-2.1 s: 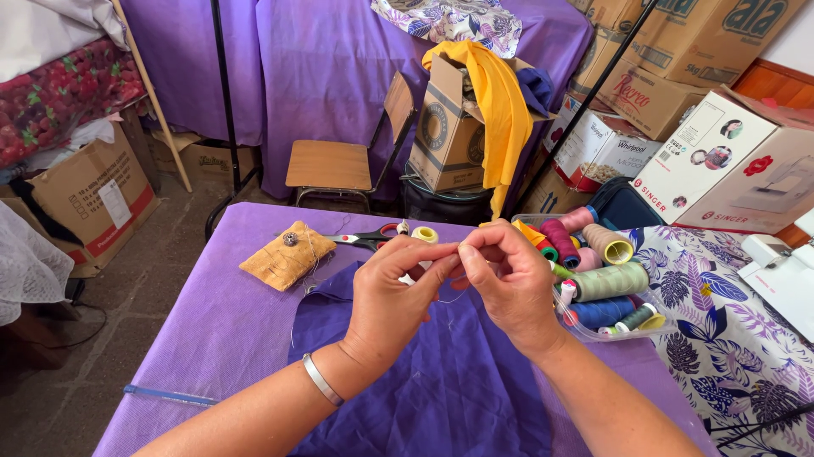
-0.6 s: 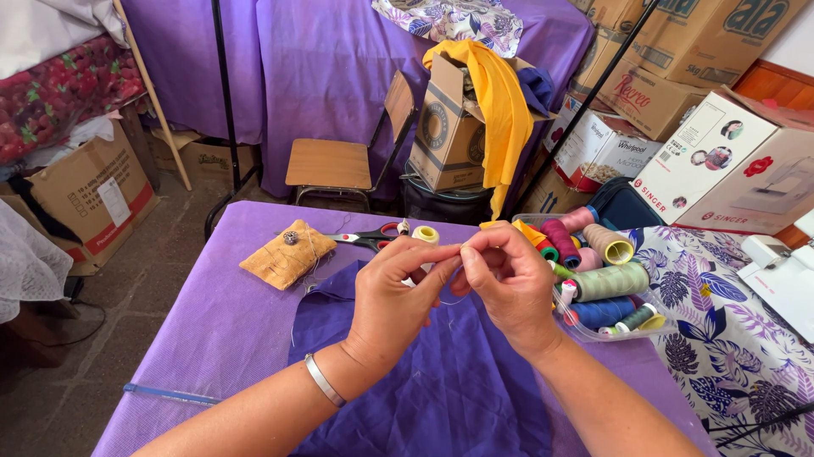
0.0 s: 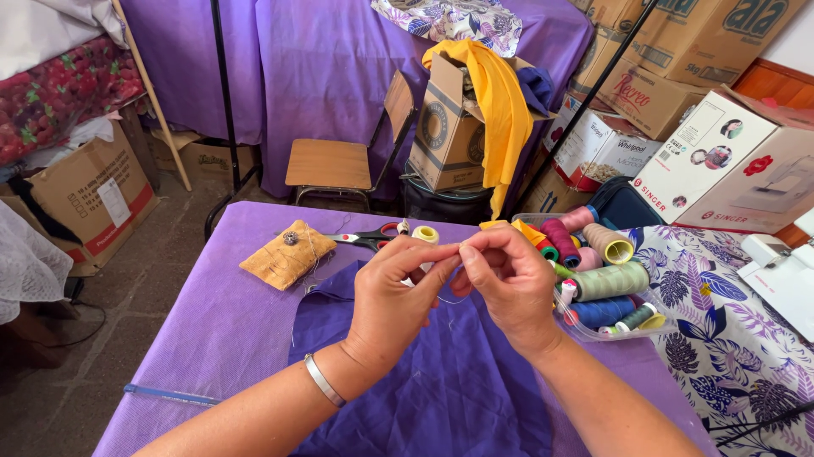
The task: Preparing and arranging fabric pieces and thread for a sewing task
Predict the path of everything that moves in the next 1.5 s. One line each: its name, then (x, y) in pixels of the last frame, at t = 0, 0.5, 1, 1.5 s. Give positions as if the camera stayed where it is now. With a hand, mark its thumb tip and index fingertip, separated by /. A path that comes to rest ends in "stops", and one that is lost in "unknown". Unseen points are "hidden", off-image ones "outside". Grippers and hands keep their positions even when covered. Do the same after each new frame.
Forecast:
thin white thread: (452, 302) (451, 302) (450, 301) (435, 298)
left hand: (454, 257)/(454, 243) (452, 257)/(455, 247) (451, 248)/(457, 237) (444, 258)/(436, 251)
right hand: (465, 250)/(466, 248) (460, 250)/(464, 248) (461, 254)/(464, 252) (449, 256)/(450, 256)

